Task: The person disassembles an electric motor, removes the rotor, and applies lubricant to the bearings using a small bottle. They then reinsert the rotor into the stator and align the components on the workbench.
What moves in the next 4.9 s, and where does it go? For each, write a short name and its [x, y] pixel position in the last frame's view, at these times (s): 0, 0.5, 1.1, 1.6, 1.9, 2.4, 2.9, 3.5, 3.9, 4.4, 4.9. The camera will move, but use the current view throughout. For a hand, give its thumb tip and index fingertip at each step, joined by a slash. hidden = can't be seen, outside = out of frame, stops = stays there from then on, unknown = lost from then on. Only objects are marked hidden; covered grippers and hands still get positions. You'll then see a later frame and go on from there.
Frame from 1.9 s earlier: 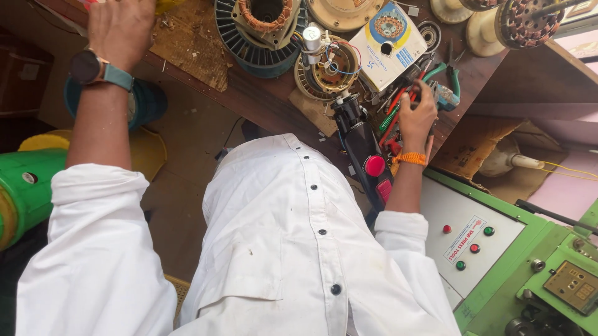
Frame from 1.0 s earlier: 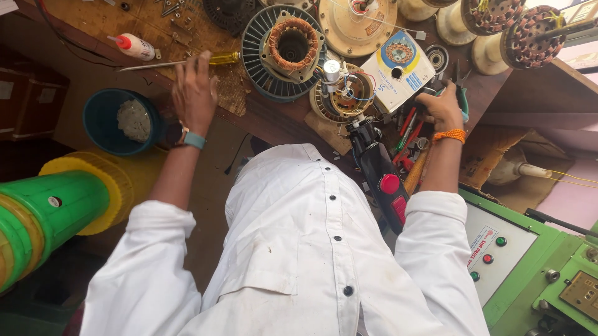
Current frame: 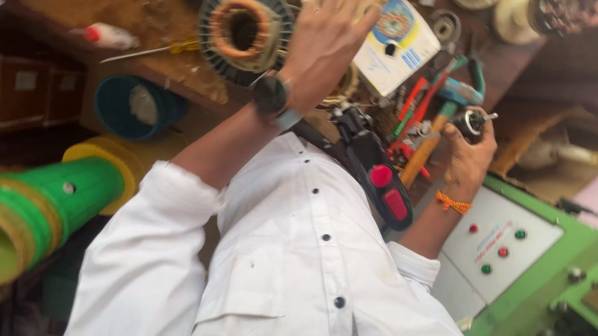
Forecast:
metal motor rotor with shaft: [470, 125] [472, 172] [378, 89] [360, 78] [360, 86] [356, 80] [354, 74] [352, 78] [353, 78] [361, 77] [365, 78]
left hand: [351, 36]/[368, 7] [288, 118]/[286, 115] [322, 82]/[311, 81] [329, 81]/[321, 72] [328, 83]/[322, 76] [333, 83]/[322, 77] [334, 81]/[325, 74] [339, 79]/[327, 72] [340, 78]/[329, 73] [346, 71]/[330, 63] [348, 69]/[339, 59]
right hand: [442, 125]/[462, 112] [482, 179]/[480, 162] [367, 99]/[390, 70] [351, 95]/[364, 54] [355, 101]/[364, 64] [354, 97]/[358, 60] [350, 91]/[353, 53] [351, 93]/[354, 58] [347, 94]/[352, 59] [353, 92]/[362, 59] [353, 93]/[366, 62]

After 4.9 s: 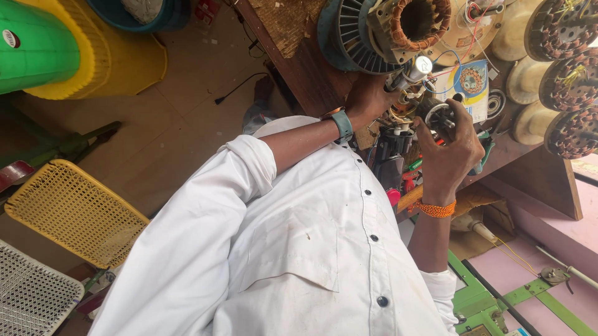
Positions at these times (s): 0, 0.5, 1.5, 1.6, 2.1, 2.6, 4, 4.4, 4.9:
metal motor rotor with shaft: [436, 113] [444, 110] [445, 107] [447, 107] [492, 176] [426, 173] [441, 159] [451, 144] [436, 109]
left hand: [400, 91]/[394, 76] [400, 93]/[396, 77] [402, 91]/[398, 73] [402, 91]/[399, 73] [378, 101]/[369, 87] [322, 74]/[318, 65] [382, 151]/[404, 116] [434, 166]/[468, 110] [433, 106]/[439, 87]
right hand: [417, 119]/[448, 101] [424, 114]/[455, 97] [427, 114]/[455, 95] [430, 113]/[459, 92] [512, 178]/[497, 174] [436, 164]/[428, 169] [463, 168]/[453, 137] [424, 158]/[544, 110] [454, 163]/[482, 129]

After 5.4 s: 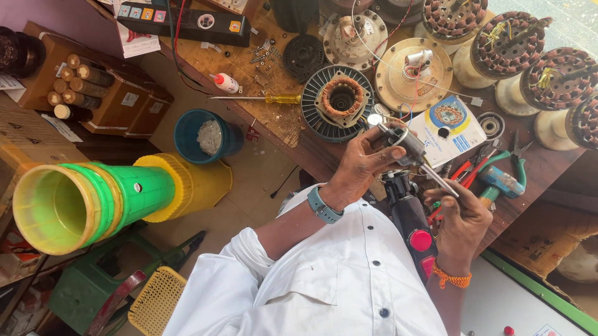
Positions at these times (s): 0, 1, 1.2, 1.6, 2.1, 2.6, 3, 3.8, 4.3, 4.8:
metal motor rotor with shaft: [406, 147] [414, 152] [406, 159] [413, 205] [458, 226] [467, 171] [461, 165] stops
left hand: [399, 152]/[403, 127] [416, 166]/[416, 123] [415, 181]/[422, 143] [412, 227]/[421, 187] [367, 194]/[366, 169] [269, 221]/[263, 196] [235, 243]/[246, 230] [212, 272]/[207, 248] [202, 215]/[179, 188] [171, 195]/[113, 160]
right hand: [444, 197]/[444, 181] [493, 192]/[486, 179] [483, 199]/[477, 185] [418, 225]/[427, 201] [464, 230]/[443, 222] [453, 170]/[473, 165] [447, 168]/[473, 163] outside [502, 327]/[509, 320] [474, 294]/[479, 287]

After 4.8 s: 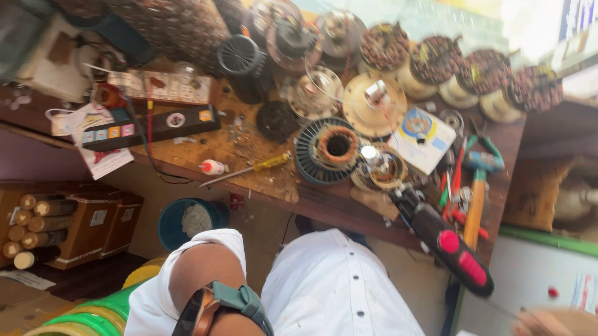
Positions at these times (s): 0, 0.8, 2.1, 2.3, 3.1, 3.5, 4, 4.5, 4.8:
metal motor rotor with shaft: [447, 159] [447, 159] [447, 159] [447, 159] [447, 159] [447, 159] [444, 158] [474, 210] [459, 221]
left hand: [261, 301]/[217, 291] [250, 201]/[221, 176] [352, 249]/[358, 239] [361, 259]/[369, 250] [382, 267]/[394, 256] [377, 262]/[387, 251] [361, 260]/[365, 249] [440, 200]/[449, 179] [441, 194]/[448, 184]
right hand: [524, 271]/[524, 262] [478, 231]/[474, 228] [506, 244]/[502, 235] [525, 240]/[521, 230] [554, 249]/[548, 240] [460, 197]/[455, 190] [438, 173]/[429, 174] [477, 235]/[454, 233] [458, 240]/[433, 242]

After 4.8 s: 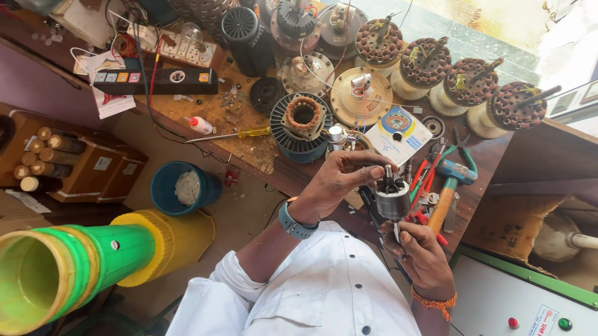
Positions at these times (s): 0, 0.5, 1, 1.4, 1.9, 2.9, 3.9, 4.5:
metal motor rotor with shaft: [392, 199] [382, 185] [377, 191] [371, 195] [366, 195] [296, 163] [325, 174] [335, 179]
left hand: [381, 171]/[393, 165] [357, 165]/[364, 154] [349, 170]/[356, 161] [346, 173]/[353, 164] [354, 211]/[370, 167] [308, 176]/[271, 134] [333, 187]/[322, 158] [341, 189]/[327, 160]
right hand: [406, 232]/[384, 230] [406, 217]/[405, 201] [403, 212]/[393, 205] [400, 209]/[377, 220] [392, 210]/[373, 223] [393, 195]/[380, 194] [402, 205]/[390, 202] [398, 216]/[391, 199]

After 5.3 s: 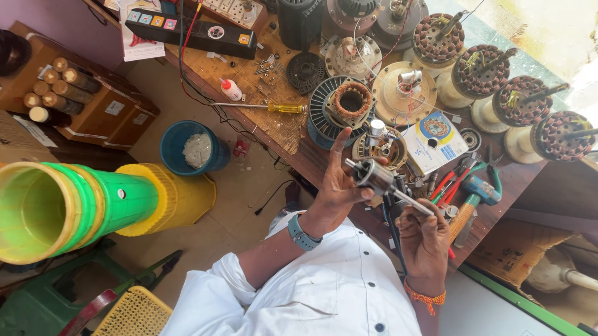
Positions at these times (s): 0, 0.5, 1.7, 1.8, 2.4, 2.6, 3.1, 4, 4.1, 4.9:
metal motor rotor with shaft: [376, 177] [404, 139] [361, 113] [361, 114] [361, 116] [358, 111] [365, 106] [364, 106] [353, 109] [354, 108]
square stator with copper windings: [350, 103] [350, 103] [350, 103] [350, 103] [358, 119] [360, 123] [368, 116] [367, 117] [361, 128] [359, 119]
left hand: [370, 193]/[348, 128] [325, 175]/[297, 118] [281, 113]/[252, 72] [284, 113]/[259, 71] [352, 156]/[361, 80] [353, 158]/[365, 87] [356, 152]/[368, 88] [354, 153]/[368, 98] [354, 153]/[368, 99] [349, 146]/[363, 94]
right hand: [434, 220]/[420, 202] [480, 176]/[480, 174] [372, 120]/[380, 114] [373, 121]/[381, 117] [372, 121]/[379, 116] [372, 116]/[380, 113] [383, 111]/[386, 105] [383, 111]/[381, 107] [368, 114]/[366, 103] [379, 117]/[375, 104]

